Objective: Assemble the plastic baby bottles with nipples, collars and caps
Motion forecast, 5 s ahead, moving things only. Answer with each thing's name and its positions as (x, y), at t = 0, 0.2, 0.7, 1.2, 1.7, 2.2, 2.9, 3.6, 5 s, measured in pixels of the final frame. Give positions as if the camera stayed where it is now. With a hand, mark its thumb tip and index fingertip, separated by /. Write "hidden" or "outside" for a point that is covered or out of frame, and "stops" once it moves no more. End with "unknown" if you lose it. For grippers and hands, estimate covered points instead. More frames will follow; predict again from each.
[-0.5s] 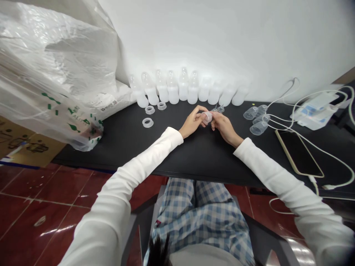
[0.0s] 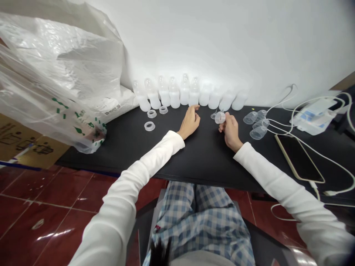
clear collar with nipple: (220, 117) (226, 117) (226, 118) (225, 119) (226, 118) (222, 114) (215, 119) (214, 123) (215, 126)
frosted plastic baby bottle: (205, 95) (205, 95) (205, 95) (206, 95) (206, 95) (207, 115) (203, 120) (202, 122) (205, 125)
left hand: (197, 116)/(200, 107) (200, 111)/(204, 97) (208, 102)/(211, 87) (211, 94)/(211, 83) (215, 99)/(213, 97) (203, 122)/(206, 111) (204, 128)/(205, 113) (205, 128)/(205, 115) (206, 131)/(207, 117)
right hand: (227, 110)/(225, 121) (234, 108)/(231, 121) (234, 110)/(231, 121) (233, 110)/(231, 122) (235, 109)/(231, 120) (226, 112)/(227, 113) (216, 122)/(213, 120) (214, 125)/(209, 124) (216, 124)/(217, 129)

